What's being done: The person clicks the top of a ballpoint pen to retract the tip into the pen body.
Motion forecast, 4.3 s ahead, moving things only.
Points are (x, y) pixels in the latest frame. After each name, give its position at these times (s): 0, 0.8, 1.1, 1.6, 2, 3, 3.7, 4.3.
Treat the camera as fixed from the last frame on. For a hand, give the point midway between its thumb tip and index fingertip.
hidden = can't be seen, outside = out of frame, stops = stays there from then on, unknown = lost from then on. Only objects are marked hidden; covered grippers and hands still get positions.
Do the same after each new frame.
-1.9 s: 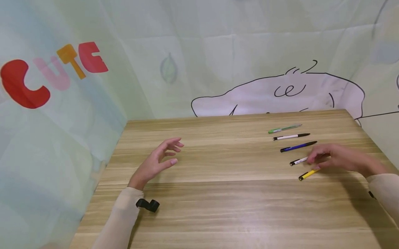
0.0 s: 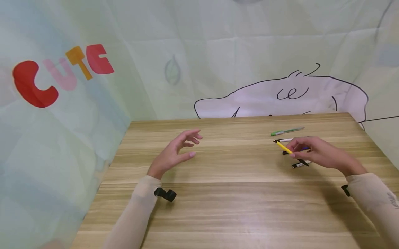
yellow ballpoint pen with black grip: (292, 154) (271, 142) (265, 138) (256, 135) (251, 134) (242, 131) stops
left hand: (191, 142) (204, 135) (210, 132) (217, 131) (224, 130) (233, 128) stops
right hand: (280, 154) (260, 143) (254, 140) (246, 136) (240, 135) (231, 132) stops

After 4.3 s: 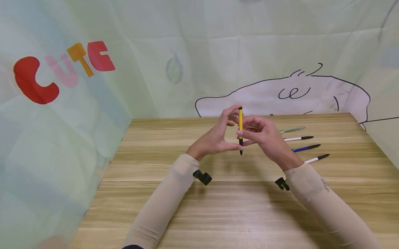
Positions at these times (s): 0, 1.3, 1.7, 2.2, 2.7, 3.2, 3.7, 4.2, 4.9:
yellow ballpoint pen with black grip: (241, 130) (242, 133) (250, 134) (261, 138) (274, 145) (287, 150) (300, 156) (309, 163) (317, 171)
left hand: (234, 127) (227, 125) (216, 127) (203, 132) (192, 139) (184, 142) (178, 145) stops
right hand: (230, 130) (231, 132) (239, 134) (250, 140) (263, 146) (276, 152) (288, 157) (297, 162) (308, 172)

